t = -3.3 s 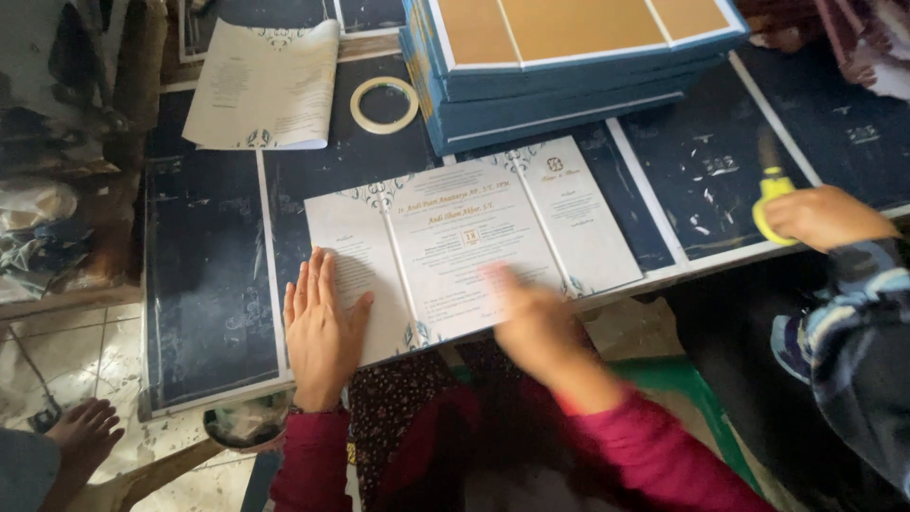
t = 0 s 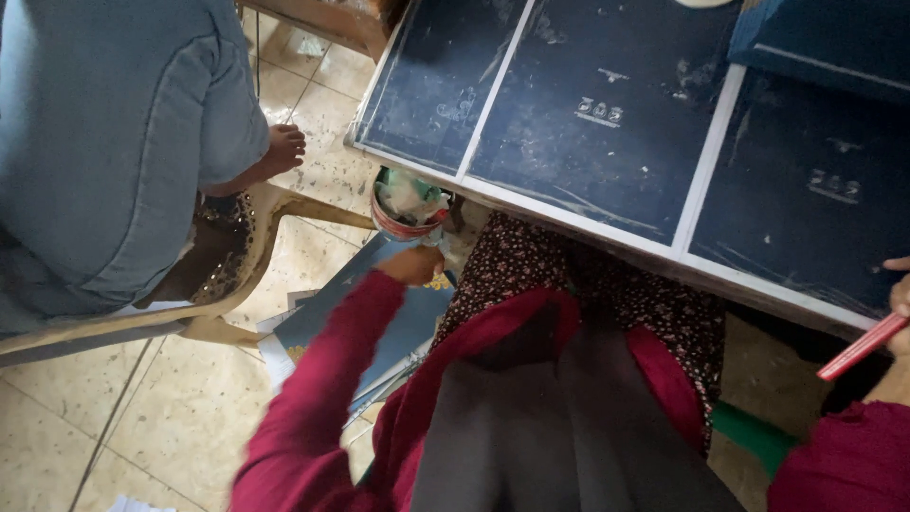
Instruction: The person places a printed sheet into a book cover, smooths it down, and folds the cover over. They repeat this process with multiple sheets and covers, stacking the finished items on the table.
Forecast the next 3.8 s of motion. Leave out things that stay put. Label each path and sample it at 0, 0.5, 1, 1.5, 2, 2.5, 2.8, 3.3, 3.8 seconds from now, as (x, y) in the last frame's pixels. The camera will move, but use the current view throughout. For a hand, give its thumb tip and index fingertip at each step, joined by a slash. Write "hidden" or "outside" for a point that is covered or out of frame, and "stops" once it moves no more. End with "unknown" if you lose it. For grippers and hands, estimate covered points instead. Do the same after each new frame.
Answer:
red pen-like creasing tool: hidden hidden (856, 356) (892, 301) outside outside outside outside outside
blue tri-fold cover with printed insert: (367, 320) (464, 251) stops
blue tri-fold cover with brown inner panels: outside outside outside outside outside outside outside (730, 165) (716, 166)
left hand: (434, 273)/(440, 271) (437, 267)/(456, 264) (452, 296)/(445, 293) (771, 108)/(769, 106) outside outside (768, 134)/(802, 84) (603, 239)/(612, 214) (732, 264)/(762, 194)

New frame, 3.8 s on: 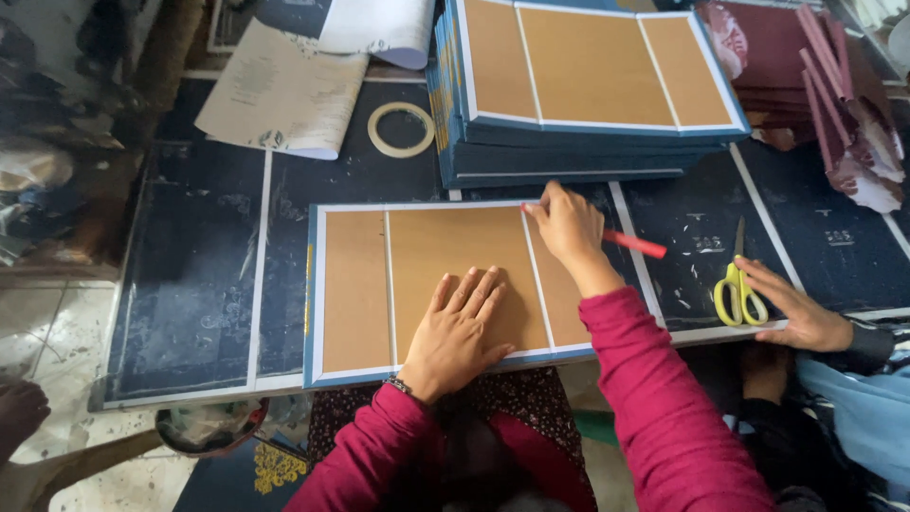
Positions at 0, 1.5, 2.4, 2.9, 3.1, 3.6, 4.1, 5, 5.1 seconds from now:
red pen-like creasing tool: (597, 232) (654, 372) (493, 369) (473, 241) (461, 226) (475, 282) (629, 301) (441, 358) (443, 357)
white printed invitation sheet: (287, 94) (287, 94) (287, 94) (287, 94) (287, 94) (287, 94) (276, 81) (318, 199) (362, 199)
left hand: (511, 352)/(503, 289) (512, 356)/(503, 287) (399, 386)/(393, 304) (405, 394)/(397, 301) (409, 393)/(397, 303) (362, 194)/(346, 176) (329, 123)/(323, 113) (284, 351)/(288, 277) (330, 378)/(343, 314)
right hand: (532, 206)/(542, 208) (562, 353)/(560, 347) (396, 374)/(399, 370) (400, 217)/(410, 220) (390, 204)/(391, 202) (412, 255)/(432, 260) (606, 291)/(615, 299) (401, 322)/(410, 318) (408, 326)/(412, 320)

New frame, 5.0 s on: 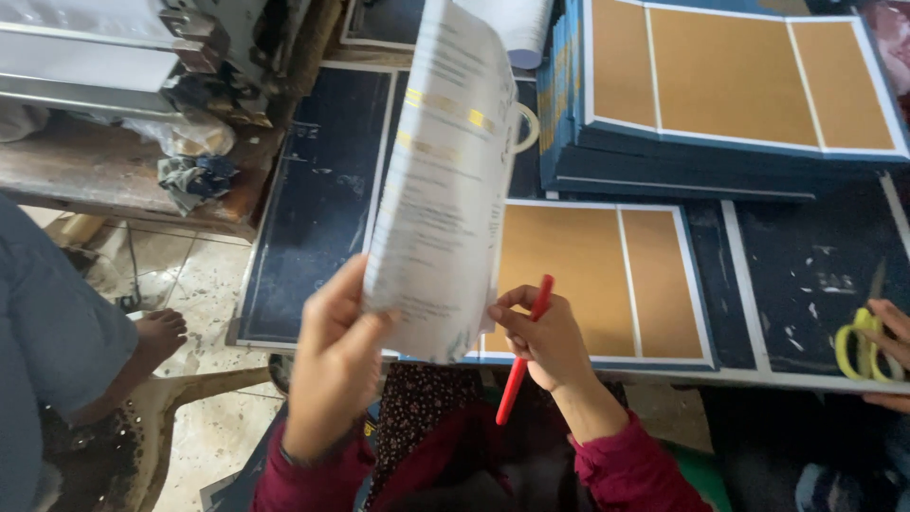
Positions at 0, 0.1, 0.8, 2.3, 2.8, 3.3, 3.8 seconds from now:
red pen-like creasing tool: (525, 350) (524, 350) hidden (744, 379) (741, 378) (753, 390) (752, 383)
white printed invitation sheet: (448, 185) (486, 189) (573, 288) (548, 267) (542, 278) (561, 274) (551, 276)
left hand: (407, 316)/(418, 252) (444, 348)/(461, 292) (429, 292)/(421, 292) (399, 326)/(390, 325) (392, 328)/(385, 330) (394, 329)/(390, 324) (399, 329)/(390, 332)
right hand: (491, 309)/(498, 307) (494, 314)/(498, 309) (760, 312)/(769, 287) (707, 350)/(721, 348) (700, 353)/(709, 355) (712, 363)/(735, 369) (710, 354)/(723, 355)

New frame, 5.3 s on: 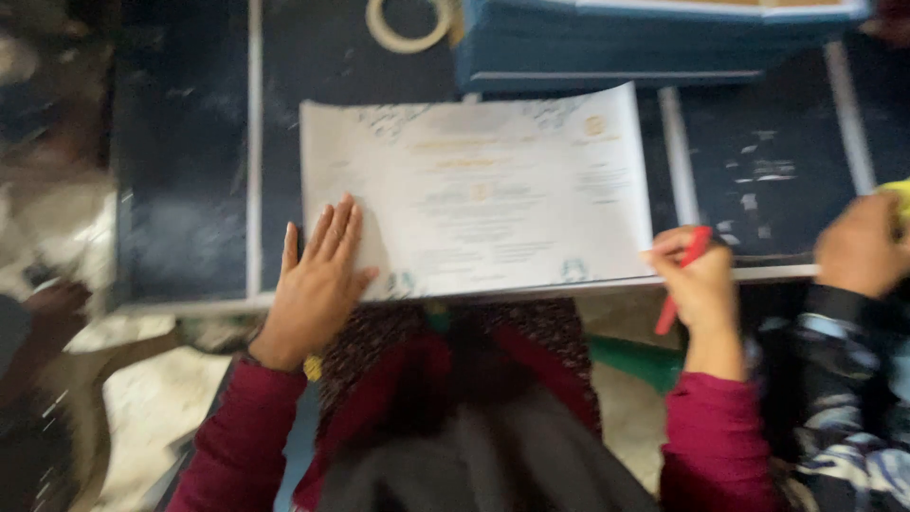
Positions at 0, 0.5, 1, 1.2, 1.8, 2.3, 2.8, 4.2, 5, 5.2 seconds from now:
red pen-like creasing tool: (682, 280) (694, 279) (722, 285) (722, 345) (599, 378) (591, 290) (590, 285) (583, 260) (567, 285) (567, 284)
left hand: (378, 273)/(360, 212) (335, 312)/(328, 272) (495, 295)/(497, 241) (506, 297)/(502, 238) (561, 271)/(545, 191) (564, 271)/(547, 195) (566, 268)/(545, 196) (564, 272)/(544, 197) (405, 222)/(372, 185) (332, 248)/(305, 245)
right hand: (650, 255)/(658, 251) (663, 251)/(676, 245) (691, 245)/(706, 247) (758, 270)/(719, 282) (591, 339)/(598, 309) (568, 225)/(573, 202) (569, 227)/(571, 201) (564, 198)/(564, 171) (556, 232)/(553, 204) (557, 230)/(556, 205)

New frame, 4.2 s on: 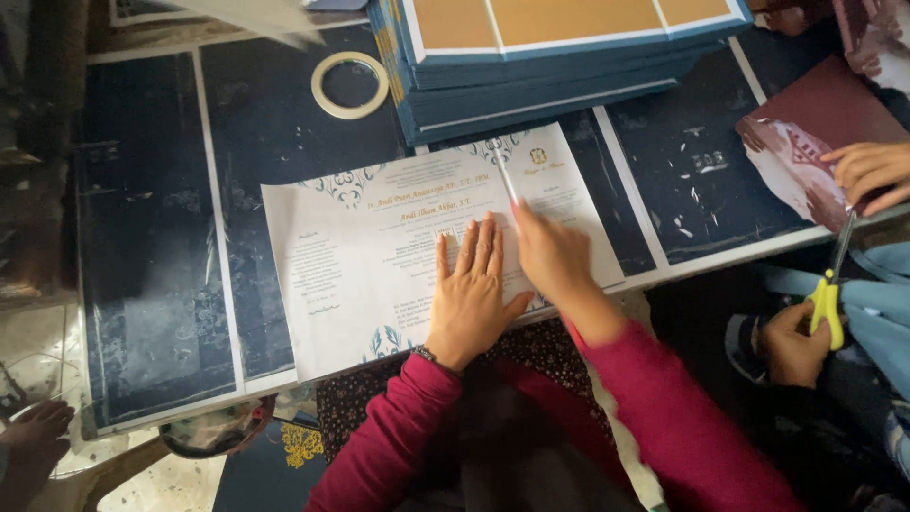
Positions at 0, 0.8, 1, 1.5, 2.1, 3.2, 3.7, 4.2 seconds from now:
red pen-like creasing tool: (550, 282) (541, 309) (540, 308) (545, 306) (413, 403) (390, 270) (413, 419) (381, 271)
white printed invitation sheet: (444, 247) (444, 247) (433, 244) (415, 261) (422, 245) (421, 251) (432, 246) (438, 258)
left hand: (533, 298)/(499, 231) (372, 282)/(333, 254) (305, 322)/(277, 326) (350, 280)/(336, 287) (293, 310)/(283, 319) (290, 312)/(281, 321) (292, 309)/(284, 318) (287, 326)/(286, 328)
right hand: (519, 227)/(513, 202) (518, 261)/(509, 236) (519, 258)/(513, 235) (524, 255)/(521, 235) (387, 344)/(386, 314) (357, 215)/(360, 213) (389, 360)/(388, 322) (369, 223)/(358, 191)

